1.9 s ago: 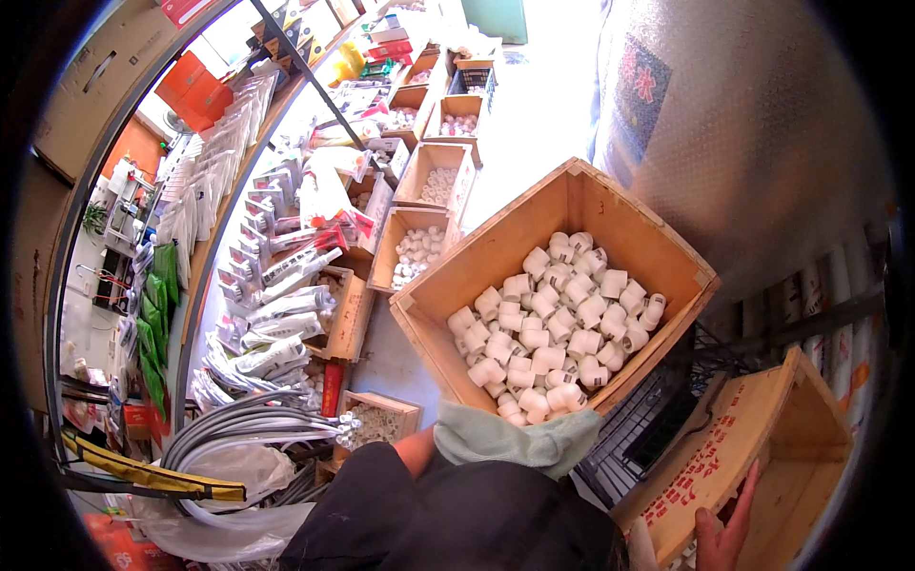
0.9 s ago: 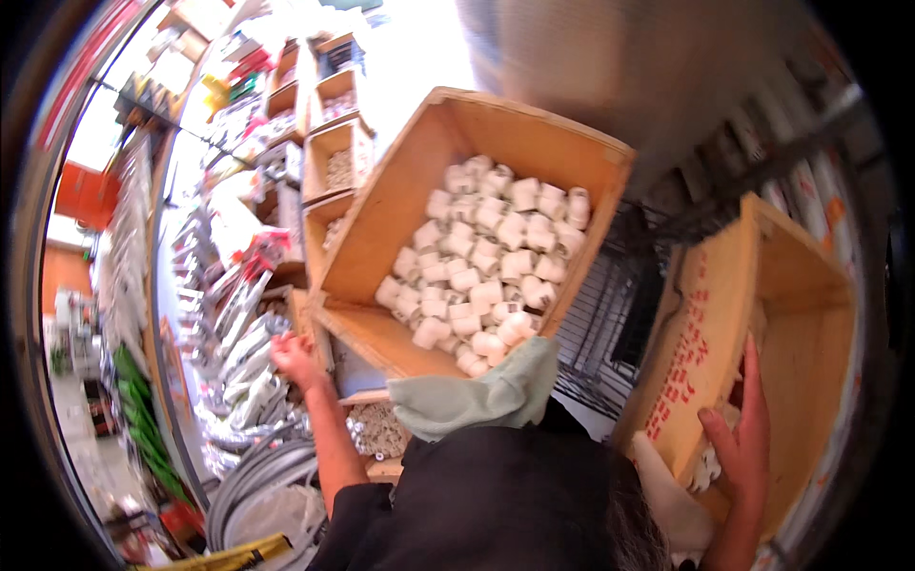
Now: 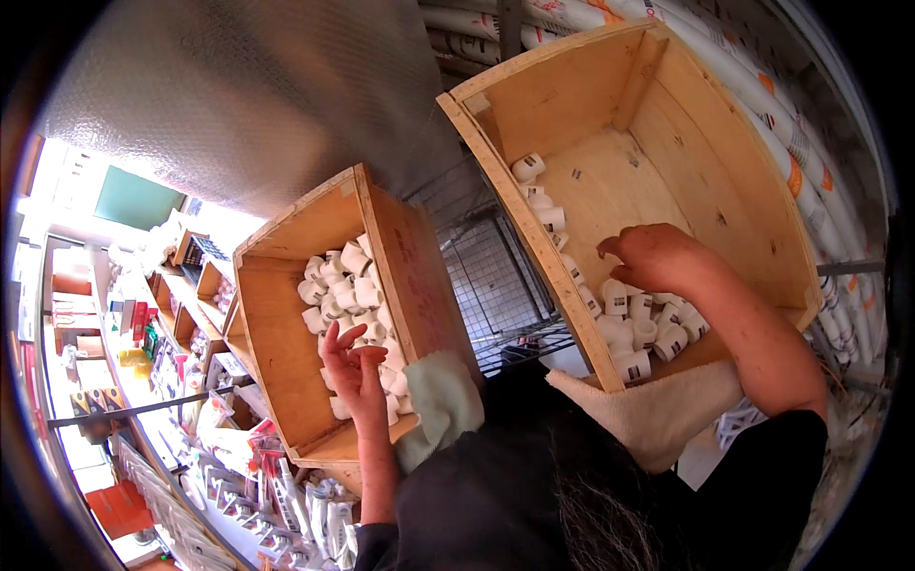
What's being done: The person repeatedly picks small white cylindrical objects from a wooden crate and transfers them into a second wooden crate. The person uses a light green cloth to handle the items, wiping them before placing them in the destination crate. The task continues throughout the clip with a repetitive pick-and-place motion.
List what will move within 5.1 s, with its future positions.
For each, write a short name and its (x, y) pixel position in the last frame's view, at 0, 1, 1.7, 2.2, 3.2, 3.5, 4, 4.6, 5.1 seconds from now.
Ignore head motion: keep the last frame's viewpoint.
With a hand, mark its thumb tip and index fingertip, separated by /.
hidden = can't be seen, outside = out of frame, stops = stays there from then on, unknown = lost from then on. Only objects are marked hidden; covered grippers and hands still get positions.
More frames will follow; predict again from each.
white plastic pipe elbow fitting: hidden (623, 207) (492, 370) (349, 372) (399, 393) (399, 397) (398, 400) (404, 405) (404, 405)
left hand: (369, 347)/(336, 322) (381, 346)/(359, 319) (531, 415)/(473, 340) (380, 374)/(358, 336) (399, 400)/(397, 380) (391, 404)/(398, 388) (397, 396)/(392, 384) (384, 372)/(379, 359) (469, 388)/(412, 304)
right hand: (622, 271)/(608, 249) (637, 215)/(619, 199) (547, 378)/(508, 357) (567, 330)/(533, 287) (593, 219)/(568, 191) (605, 203)/(590, 179) (623, 290)/(611, 272) (628, 246)/(620, 232) (633, 251)/(607, 200)

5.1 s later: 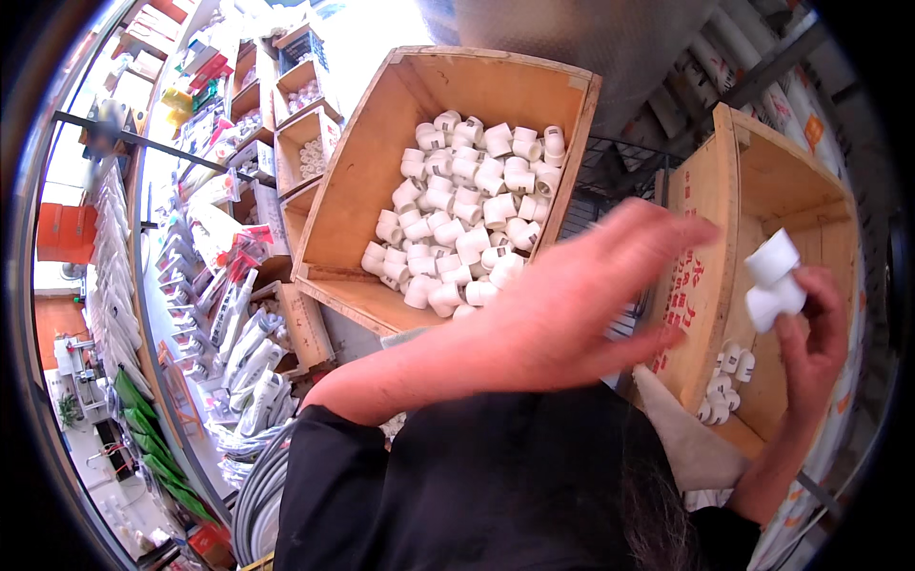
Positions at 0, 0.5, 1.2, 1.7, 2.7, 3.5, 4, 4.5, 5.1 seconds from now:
white plastic pipe elbow fitting: (773, 283) (686, 326) (452, 286) (393, 275) stops
white plastic pipe elbow fitting: hidden hidden hidden hidden hidden (764, 314) (656, 327) (466, 274) (376, 250)
left hand: (661, 328)/(706, 227) (683, 361)/(714, 274) (400, 289)/(402, 257) (391, 285)/(385, 263) (421, 254)/(416, 235) (629, 341)/(666, 262) (642, 361)/(670, 270) (375, 266)/(371, 235) (373, 261)/(377, 238)
right hand: (784, 320)/(799, 276) (698, 364)/(715, 306) (774, 330)/(779, 280) (755, 285)/(753, 264) (687, 397)/(688, 375) (781, 350)/(789, 307) (699, 368)/(715, 313) (774, 316)/(781, 275) (734, 302)/(735, 285)

